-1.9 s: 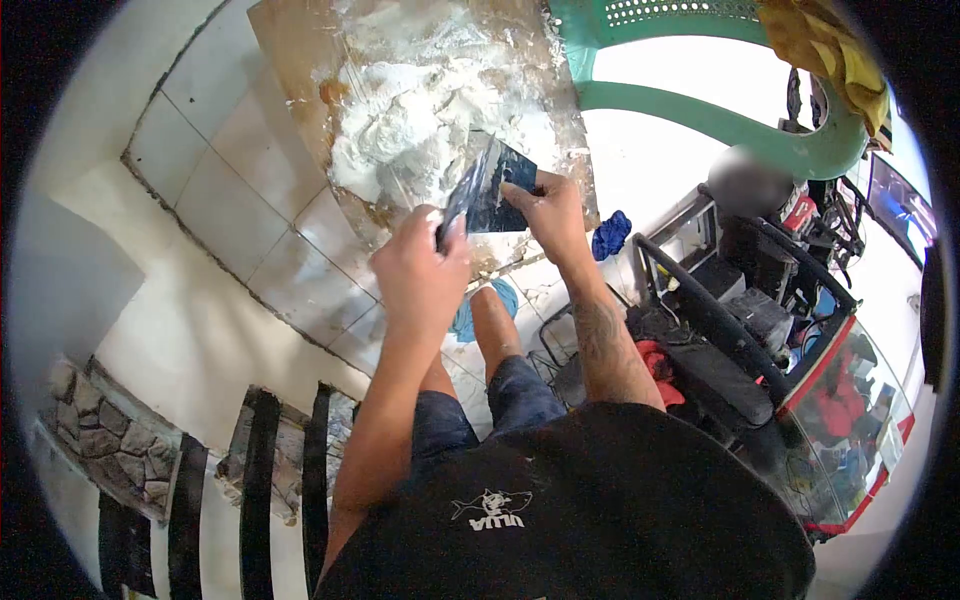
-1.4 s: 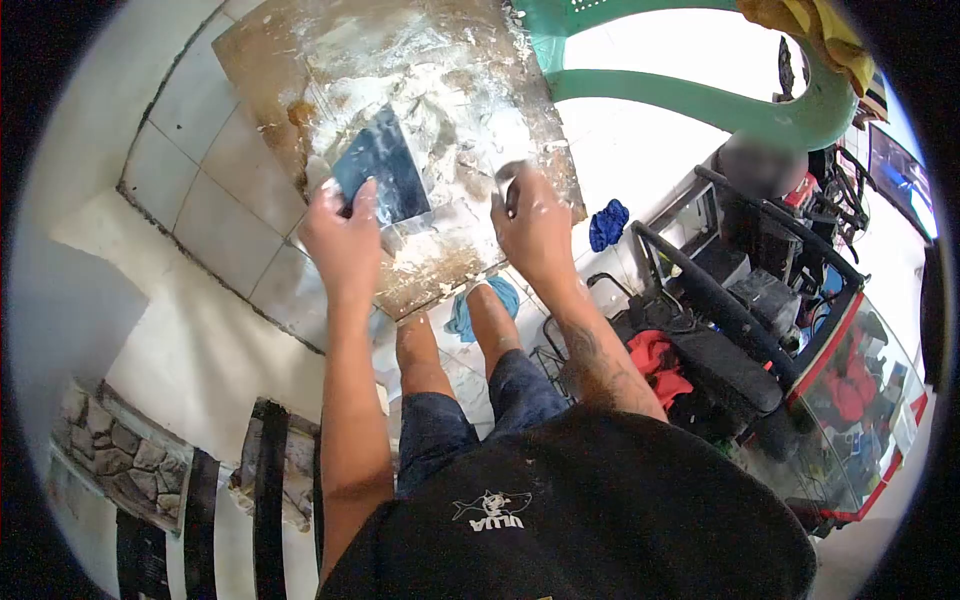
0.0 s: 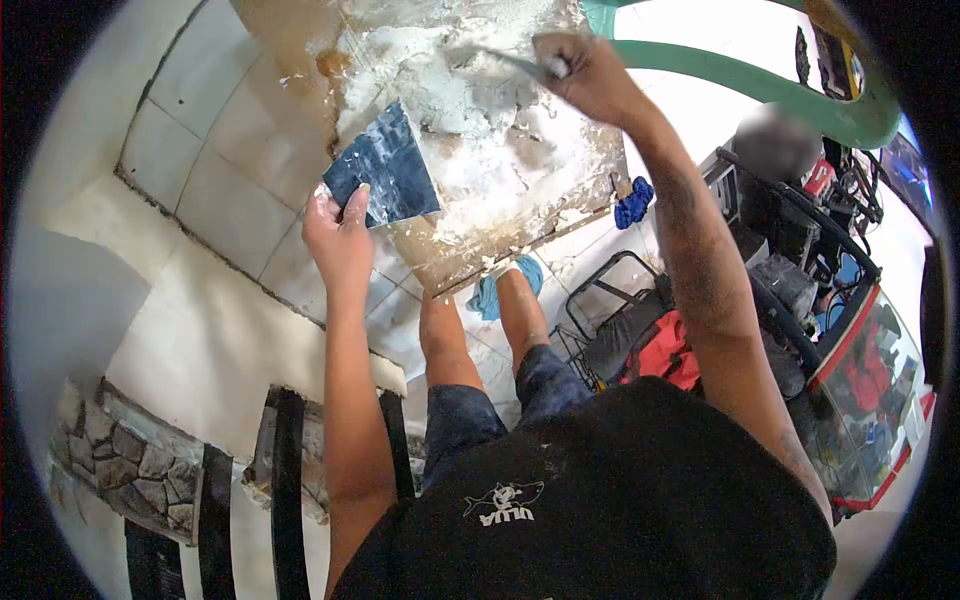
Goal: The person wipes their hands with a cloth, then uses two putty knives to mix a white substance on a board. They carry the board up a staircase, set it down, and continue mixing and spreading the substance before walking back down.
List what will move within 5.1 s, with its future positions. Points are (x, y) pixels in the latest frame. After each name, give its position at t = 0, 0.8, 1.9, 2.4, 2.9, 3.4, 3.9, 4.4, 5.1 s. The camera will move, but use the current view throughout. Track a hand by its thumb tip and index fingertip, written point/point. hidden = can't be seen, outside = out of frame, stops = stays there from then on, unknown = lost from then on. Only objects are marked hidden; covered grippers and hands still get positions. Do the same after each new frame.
wide blue putty knife: (384, 169) (500, 128) (360, 92) (388, 98) (418, 169) (507, 125) (453, 206) (433, 246) (448, 277)
dark blue putty knife: (513, 61) (529, 111) (541, 105) (488, 96) (509, 106) (513, 148) (510, 132) (515, 144) (501, 127)
left hand: (365, 189)/(352, 187) (476, 167)/(467, 144) (341, 85)/(323, 86) (386, 134)/(366, 128) (410, 195)/(389, 201) (507, 155)/(490, 148) (441, 232)/(427, 231) (422, 268)/(413, 260) (436, 293)/(432, 291)
right hand: (540, 72)/(547, 67) (538, 168)/(539, 161) (571, 88)/(579, 96) (520, 131)/(516, 122) (555, 118)/(555, 112) (556, 154)/(567, 148) (563, 158)/(549, 140) (572, 172)/(554, 156) (530, 151)/(502, 147)

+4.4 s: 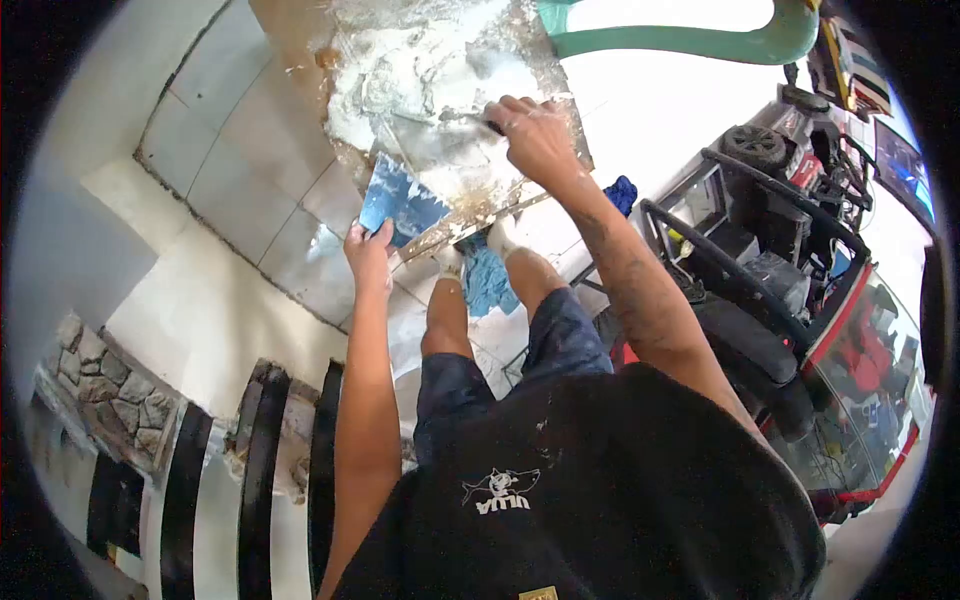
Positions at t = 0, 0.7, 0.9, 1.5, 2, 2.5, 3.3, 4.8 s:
putty-covered wooden mixing board: (432, 87) (432, 87) (432, 87) (428, 82) (419, 82) (428, 56) (362, 116) outside
wide blue putty knife: (399, 202) (417, 239) (414, 238) (390, 194) (392, 192) (502, 232) (562, 473) outside
dark blue putty knife: (471, 117) (459, 114) (460, 97) (275, 551) stops
left hand: (388, 220)/(382, 215) (406, 253)/(403, 253) (404, 254)/(400, 248) (374, 206)/(372, 192) (379, 216)/(373, 209) (482, 253)/(464, 230) (538, 477)/(527, 468) outside
right hand: (509, 126)/(492, 114) (481, 120)/(458, 119) (489, 102)/(467, 99) (564, 80)/(556, 92) (575, 47)/(575, 66) outside (700, 32)/(654, 25) outside

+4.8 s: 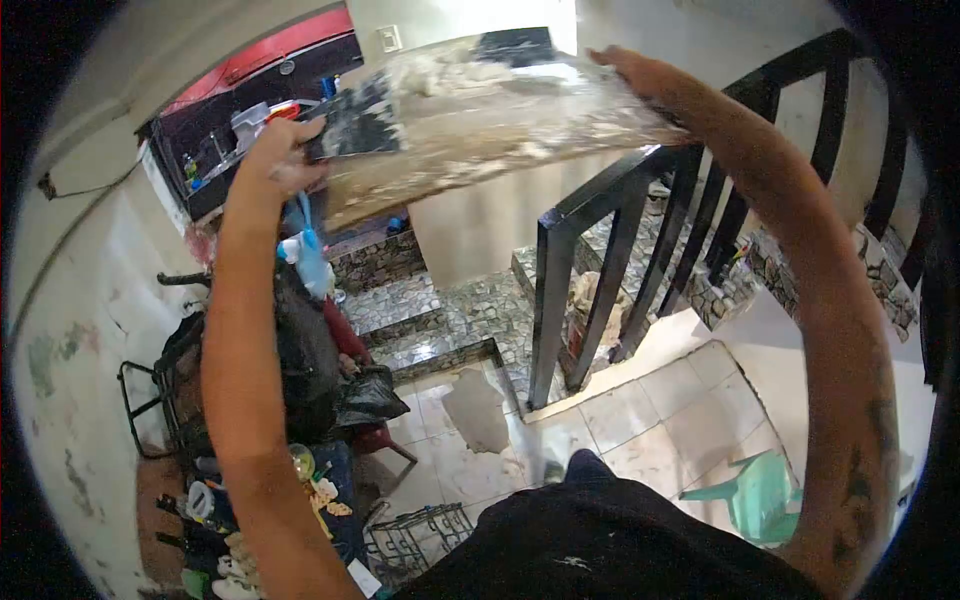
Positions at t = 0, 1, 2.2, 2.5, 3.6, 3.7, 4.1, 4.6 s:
putty-covered wooden mixing board: (487, 120) (449, 176) (467, 187) (466, 184) (479, 166) (481, 166) (483, 166) (479, 174)
wide blue putty knife: (357, 123) (382, 152) (435, 170) (436, 172) (444, 159) stops
left hand: (323, 114)/(329, 115) (375, 145)/(378, 149) (430, 160)/(430, 162) (433, 165)/(434, 166) (437, 156)/(436, 155) (441, 156)/(439, 155) (441, 159)/(440, 158) (439, 148)/(440, 153)
right hand: (597, 59)/(594, 68) (498, 155)/(500, 175) (469, 215)/(465, 226) (474, 216)/(469, 224) (476, 201)/(479, 211) (477, 196)/(480, 207) (476, 192)/(474, 199) (488, 195)/(490, 205)

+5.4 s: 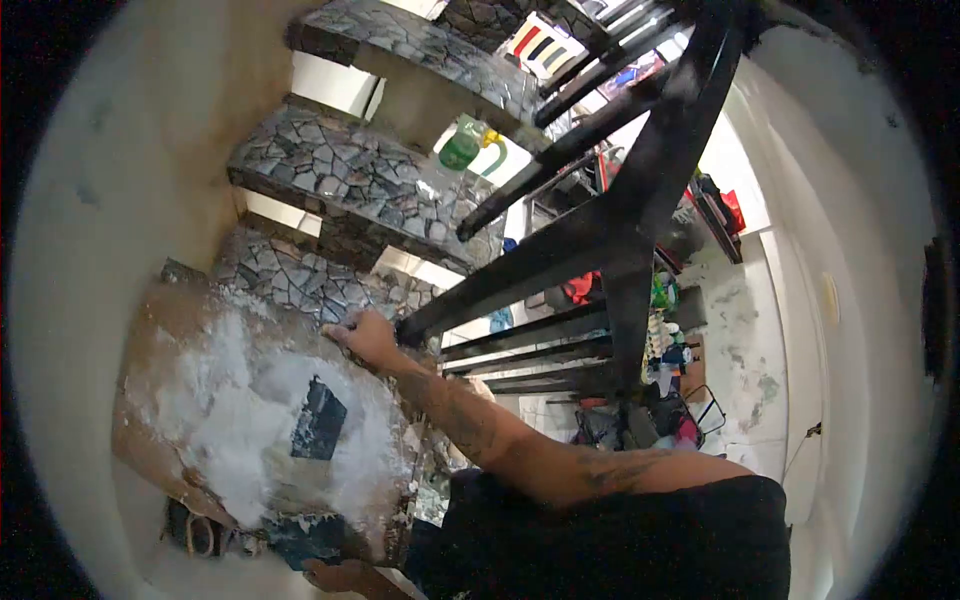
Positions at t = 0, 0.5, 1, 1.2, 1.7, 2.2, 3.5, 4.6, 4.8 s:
putty-covered wooden mixing board: (267, 420) (268, 394) (279, 384) (270, 374) (277, 365) (280, 366) (279, 405) (276, 410) (292, 402)
wide blue putty knife: (305, 540) (346, 521) (372, 499) (365, 491) (363, 474) (355, 493) (358, 526) (353, 511) (354, 511)
clear plastic bottle with green label: (456, 153) (456, 153) (456, 153) (456, 153) (456, 153) (456, 153) (447, 222) (775, 490) outside
left hand: (322, 518)/(319, 515) (361, 529)/(352, 533) (364, 517)/(365, 514) (349, 509)/(354, 503) (351, 493)/(355, 491) (343, 506)/(343, 506) (366, 544)/(358, 525) (345, 534)/(351, 529) (339, 525)/(347, 520)
right hand: (334, 331)/(355, 340) (341, 297)/(364, 306) (341, 273)/(363, 286) (346, 275)/(368, 290) (366, 264)/(385, 272) (364, 279)/(382, 283) (429, 213)/(495, 194) outside/(881, 285) outside

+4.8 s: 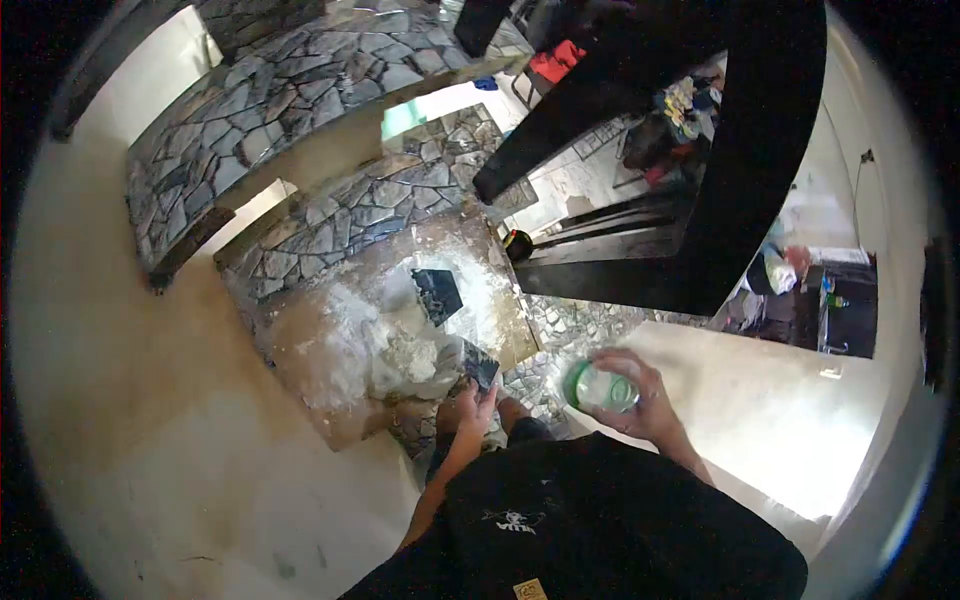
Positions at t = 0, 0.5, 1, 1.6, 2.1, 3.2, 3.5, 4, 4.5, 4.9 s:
putty-covered wooden mixing board: (398, 322) (412, 314) (410, 317) (417, 314) (424, 316) (420, 318) (409, 321) (401, 328) (398, 330) (403, 323)
wide blue putty knife: (478, 366) (473, 372) (474, 375) (470, 374) (471, 375) (474, 370) (475, 371) (484, 379) (426, 437) (372, 419)
clear plastic bottle with green label: (597, 387) (560, 374) (542, 312) (537, 305) (561, 305) hidden hidden hidden hidden hidden
left hand: (473, 382)/(477, 376) (469, 384)/(473, 375) (468, 390)/(473, 381) (470, 385)/(475, 377) (478, 385)/(480, 374) (469, 383)/(476, 372) (469, 386)/(474, 375) (465, 391)/(471, 385) (419, 451)/(417, 447) (373, 432)/(383, 441)
right hand: (588, 410)/(598, 365) (557, 372)/(575, 363) (536, 309)/(548, 306) (538, 308)/(549, 303) (571, 289)/(579, 283) (555, 281)/(567, 268) (555, 290)/(560, 281) (523, 312)/(525, 322) (515, 313)/(515, 316) (521, 313)/(527, 316)

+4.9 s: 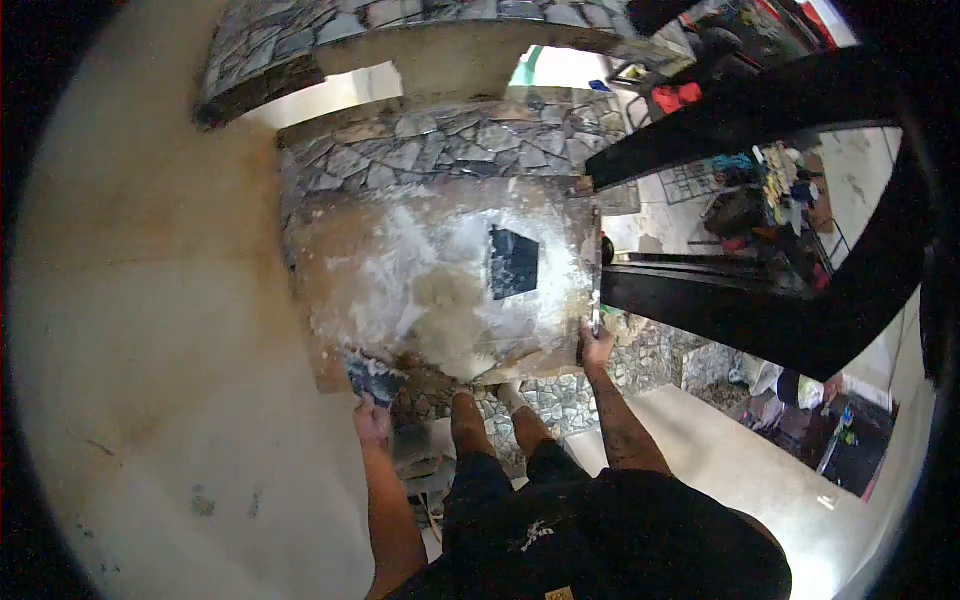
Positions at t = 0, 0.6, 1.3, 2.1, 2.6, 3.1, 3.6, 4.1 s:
putty-covered wooden mixing board: (450, 282) (448, 280) (439, 332) (457, 336) (429, 350) (419, 385) (444, 386) (481, 383)
wide blue putty knife: (370, 378) (377, 393) (378, 406) (374, 410) (367, 417) (371, 444) (389, 436) (386, 407)
left hand: (366, 393)/(372, 407) (373, 406)/(371, 402) (369, 420)/(361, 401) (371, 427)/(361, 401) (363, 432)/(356, 407) (369, 461)/(359, 433) (384, 453)/(378, 428) (378, 421)/(378, 403)
right hand: (582, 323)/(585, 330) (588, 322)/(592, 330) (584, 334)/(590, 329) (593, 328)/(598, 330) (594, 346)/(598, 348) (596, 346)/(601, 349) (599, 323)/(602, 324) (592, 322)/(616, 303)

